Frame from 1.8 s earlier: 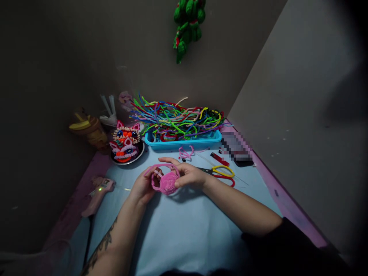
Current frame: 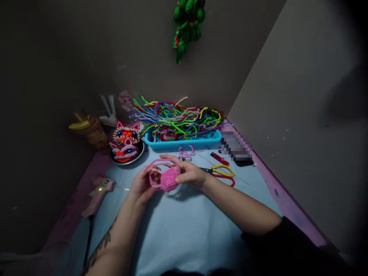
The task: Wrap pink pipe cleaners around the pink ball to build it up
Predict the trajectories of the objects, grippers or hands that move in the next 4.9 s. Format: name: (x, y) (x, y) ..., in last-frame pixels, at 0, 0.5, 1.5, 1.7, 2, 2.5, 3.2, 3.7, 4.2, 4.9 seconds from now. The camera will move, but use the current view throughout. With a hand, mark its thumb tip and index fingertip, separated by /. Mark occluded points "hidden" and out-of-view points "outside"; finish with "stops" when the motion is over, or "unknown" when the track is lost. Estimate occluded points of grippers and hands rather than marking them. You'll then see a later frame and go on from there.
pink woven pipe cleaner ball: (168, 179) (168, 166) (170, 157) (166, 163) (164, 164) (164, 167) (164, 170) (163, 169) (170, 163) (163, 162)
left hand: (155, 165)/(154, 169) (156, 162)/(159, 164) (158, 164)/(153, 156) (163, 167)/(154, 155) (162, 168)/(152, 153) (160, 168)/(153, 153) (160, 169)/(154, 155) (159, 169)/(154, 156) (154, 162)/(149, 156) (162, 166)/(156, 156)
right hand: (176, 182)/(173, 180) (173, 170)/(169, 166) (172, 162)/(170, 159) (167, 169)/(166, 165) (182, 150)/(176, 154) (176, 158)/(172, 158) (178, 154)/(177, 153) (181, 154)/(175, 159) (175, 159)/(178, 163) (174, 156)/(172, 160)

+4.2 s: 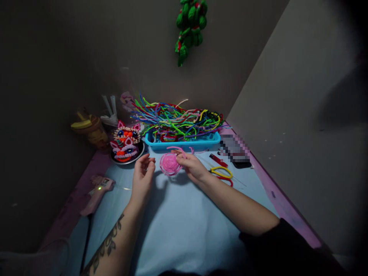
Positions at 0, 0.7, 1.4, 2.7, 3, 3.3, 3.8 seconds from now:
pink woven pipe cleaner ball: (170, 163) (164, 162) (166, 163) (158, 163) (159, 162) (158, 163) (162, 163)
left hand: (154, 162)/(150, 156) (162, 166)/(157, 156) (163, 166)/(161, 159) (159, 165)/(154, 159) (159, 166)/(155, 159) (158, 165)/(153, 158) (163, 168)/(158, 161)
right hand: (175, 159)/(178, 163) (174, 156)/(172, 160) (173, 166)/(170, 167) (178, 157)/(175, 158) (170, 163)/(171, 162) (169, 174)/(168, 156) (168, 169)/(176, 149)

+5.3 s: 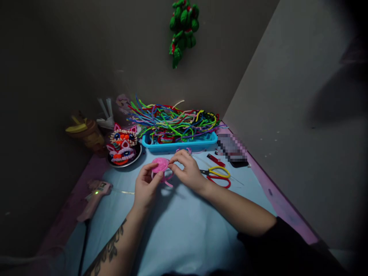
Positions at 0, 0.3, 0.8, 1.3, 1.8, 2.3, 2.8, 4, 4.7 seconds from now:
right hand: (170, 164)/(169, 165) (170, 164)/(170, 167) (167, 166)/(168, 168) (169, 165)/(168, 162) (182, 153)/(182, 156) (166, 168)/(167, 162) (168, 166)/(172, 168) (170, 163)/(173, 167) (172, 160)/(175, 168)

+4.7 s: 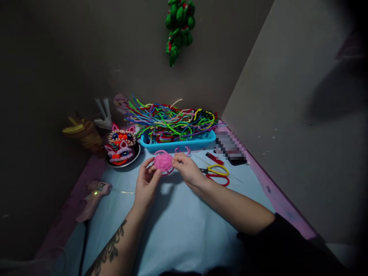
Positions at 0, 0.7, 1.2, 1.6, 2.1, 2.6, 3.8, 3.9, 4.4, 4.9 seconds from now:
pink woven pipe cleaner ball: (163, 162) (159, 161) (161, 161) (161, 163) (158, 167) (160, 167) (159, 166) (159, 167) (160, 168) (161, 170)
left hand: (161, 170)/(154, 159) (161, 169)/(161, 176) (164, 171)/(163, 174) (159, 169)/(146, 158) (160, 168)/(148, 157) (161, 169)/(151, 157) (163, 170)/(152, 158) (163, 170)/(151, 158) (165, 171)/(153, 157) (166, 174)/(156, 158)
right hand: (170, 160)/(174, 167) (167, 165)/(169, 170) (168, 163)/(171, 167) (167, 163)/(170, 168) (167, 164)/(170, 168) (165, 163)/(168, 167) (168, 166)/(167, 166) stops

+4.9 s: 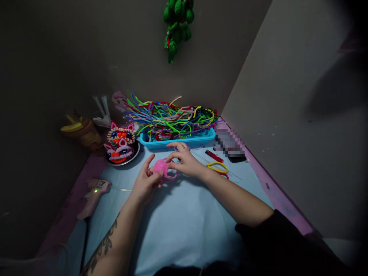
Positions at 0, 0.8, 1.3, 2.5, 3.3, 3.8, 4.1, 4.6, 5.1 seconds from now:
pink woven pipe cleaner ball: (160, 168) (165, 155) (160, 161) (156, 162) (156, 161) (154, 161) (154, 162) (157, 161) (158, 163)
left hand: (165, 172)/(155, 156) (151, 163)/(142, 154) (164, 169)/(150, 154) (161, 167)/(150, 156) (160, 166)/(150, 156) (159, 166)/(153, 158) (160, 166)/(151, 156) (162, 167)/(155, 157) (161, 167)/(156, 156)
right hand: (167, 167)/(166, 162) (170, 157)/(172, 159) (164, 163)/(168, 166) (174, 157)/(169, 159) (169, 174)/(166, 167) (168, 165)/(168, 164) (162, 184)/(163, 185) (166, 163)/(166, 165) (166, 163)/(167, 165)

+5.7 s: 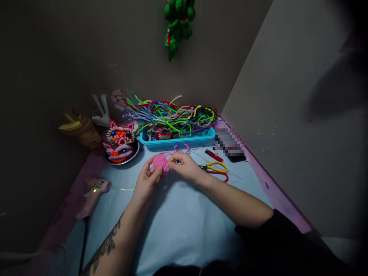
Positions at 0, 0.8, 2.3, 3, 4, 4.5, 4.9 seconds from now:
pink woven pipe cleaner ball: (160, 163) (160, 164) (162, 165) (165, 156) (161, 162) (162, 162) (164, 158)
left hand: (162, 167)/(158, 157) (166, 169)/(155, 156) (163, 170)/(156, 155) (151, 163)/(145, 158) (166, 170)/(149, 154) (164, 169)/(148, 154) (162, 167)/(148, 155)
right hand: (168, 164)/(169, 169) (166, 159)/(169, 161) (169, 160)/(168, 157) (171, 153)/(176, 158) (166, 159)/(171, 163) (168, 157)/(172, 162) (170, 156)/(174, 159)

